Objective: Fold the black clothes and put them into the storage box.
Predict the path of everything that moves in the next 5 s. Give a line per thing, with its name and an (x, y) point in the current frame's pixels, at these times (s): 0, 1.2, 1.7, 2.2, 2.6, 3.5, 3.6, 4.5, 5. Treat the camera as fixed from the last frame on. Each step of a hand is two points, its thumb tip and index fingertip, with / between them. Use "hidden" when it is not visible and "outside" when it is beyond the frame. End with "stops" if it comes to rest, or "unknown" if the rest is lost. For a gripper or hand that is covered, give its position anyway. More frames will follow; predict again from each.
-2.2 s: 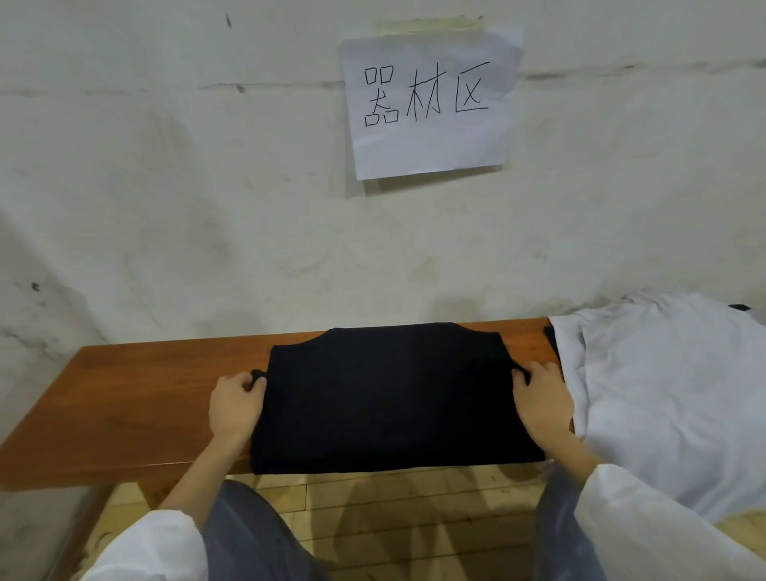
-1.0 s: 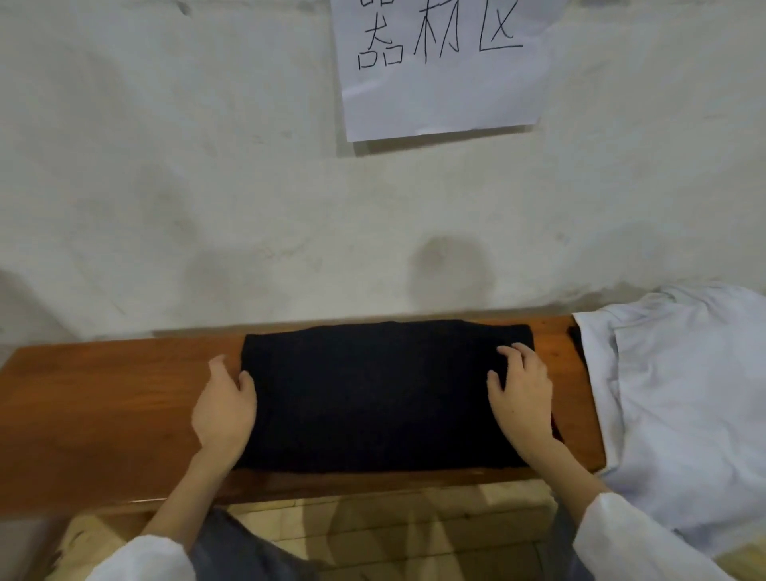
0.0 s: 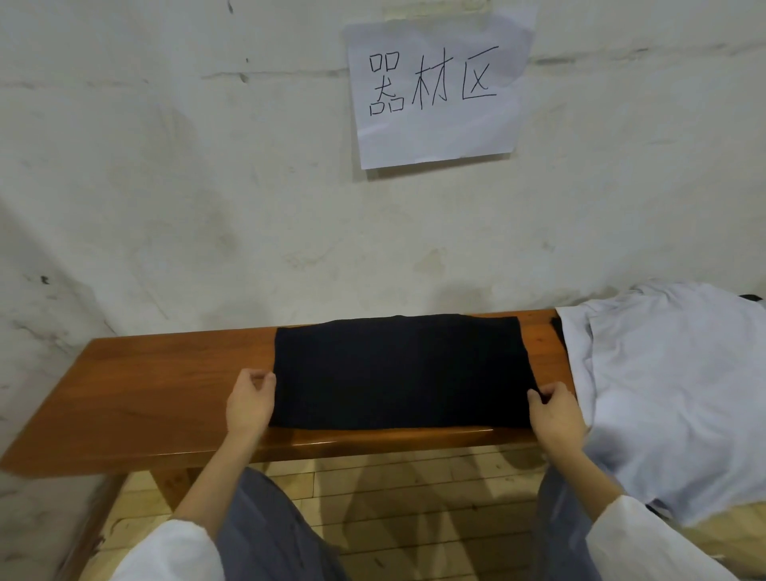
black tank top: (401, 374) (401, 384) (398, 385) (404, 418) (415, 432) (403, 369) (403, 370) (408, 392) (414, 390)
left hand: (273, 377)/(265, 371) (325, 459)/(335, 409) (297, 426)/(320, 422) (261, 432)/(280, 447) (269, 429)/(289, 438) (387, 347)/(386, 328) (384, 348)/(381, 326) (405, 369)/(393, 355) (405, 383)/(403, 352)
right hand: (532, 389)/(537, 395) (530, 462)/(504, 417) (513, 406)/(498, 407) (572, 417)/(563, 436) (594, 416)/(573, 425) (424, 347)/(445, 328) (425, 352)/(446, 329) (414, 361)/(442, 336) (431, 369)/(441, 340)

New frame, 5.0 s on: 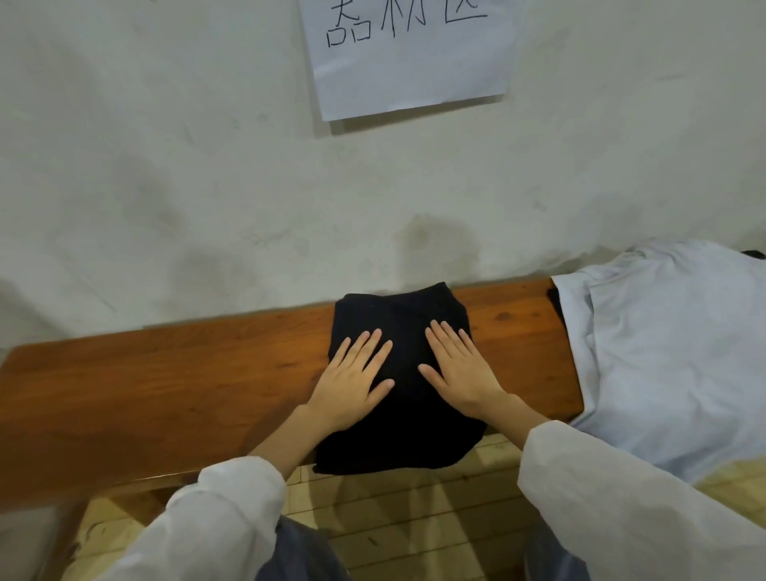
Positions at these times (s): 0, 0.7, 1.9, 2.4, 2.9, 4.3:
black tank top: (401, 383) (389, 392) (392, 361) (408, 393) (404, 386) (402, 370)
left hand: (390, 377)/(386, 340) (367, 486)/(359, 416) (347, 408)/(385, 370) (357, 362)/(357, 349) (326, 331)/(320, 333) (336, 320)/(330, 319)
right hand: (419, 362)/(429, 324) (429, 457)/(426, 385) (468, 395)/(436, 348) (464, 372)/(452, 347) (460, 331)/(457, 325) (416, 267)/(425, 260)

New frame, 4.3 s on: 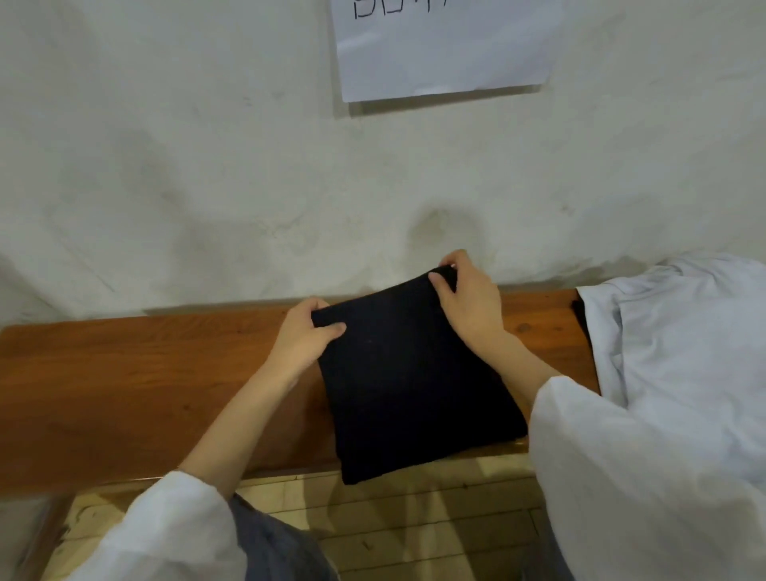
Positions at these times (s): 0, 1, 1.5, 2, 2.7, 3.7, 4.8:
black tank top: (413, 381) (414, 399) (425, 415) (477, 427) outside outside outside
left hand: (345, 322)/(338, 320) (433, 408)/(404, 372) (374, 408)/(319, 406) (400, 402)/(366, 362) outside outside outside
right hand: (435, 269)/(445, 262) (434, 401)/(456, 360) (471, 400)/(506, 384) (524, 384)/(542, 361) outside outside outside

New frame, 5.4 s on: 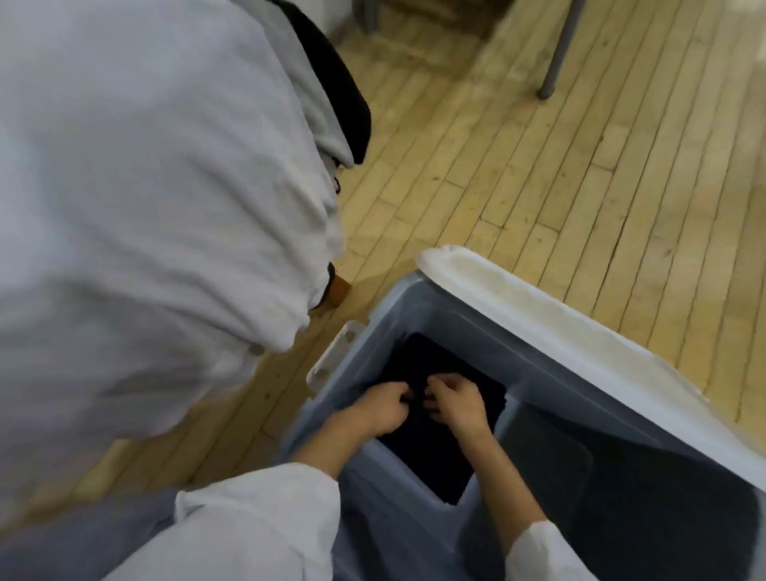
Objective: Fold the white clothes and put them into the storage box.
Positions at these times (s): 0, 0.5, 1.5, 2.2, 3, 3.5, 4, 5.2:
black tank top: (431, 419) (358, 466) hidden hidden hidden hidden hidden hidden
white tank top: (144, 204) (144, 204) (109, 215) outside outside outside outside hidden
left hand: (401, 404)/(407, 404) outside outside unknown
right hand: (428, 378)/(425, 379) outside outside unknown

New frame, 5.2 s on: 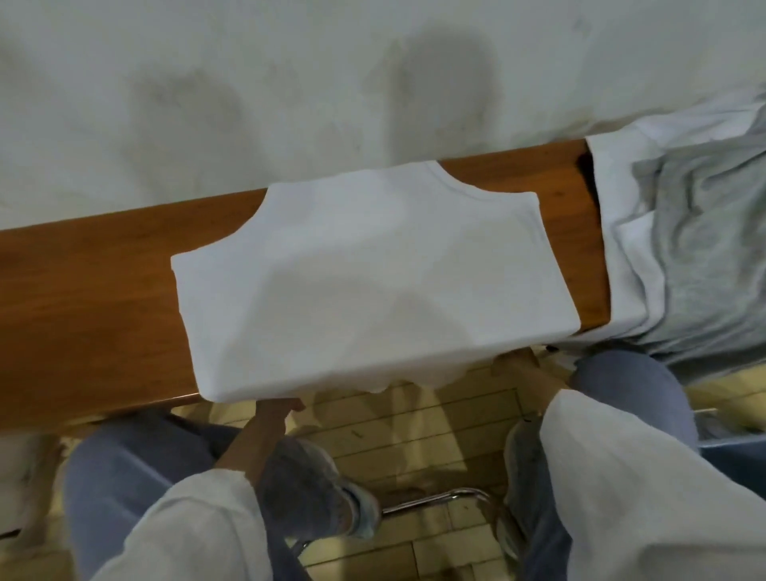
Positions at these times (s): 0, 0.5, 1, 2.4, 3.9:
white tank top: hidden hidden (382, 315) (374, 301) (377, 306)

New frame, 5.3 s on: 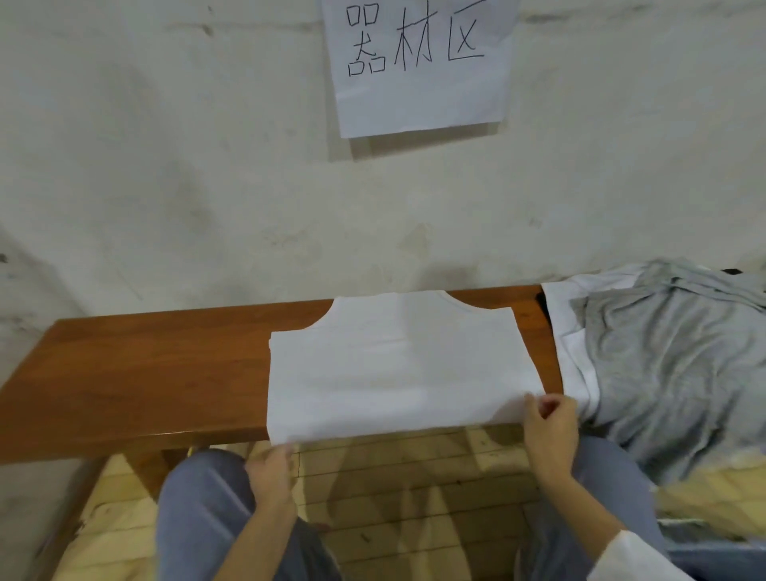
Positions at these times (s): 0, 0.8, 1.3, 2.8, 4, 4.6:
white tank top: (401, 368) (405, 385) (403, 376) (392, 344) (394, 363) (400, 381)
left hand: (289, 449)/(285, 445) (284, 441)/(288, 439) (267, 408)/(260, 394) (349, 348)/(334, 323) (377, 376)/(360, 361) (386, 424)/(383, 361)
right hand: (530, 395)/(538, 400) (529, 403)/(531, 406) (562, 377)/(560, 377) (431, 338)/(457, 316) (403, 378)/(402, 332) (431, 407)/(443, 369)

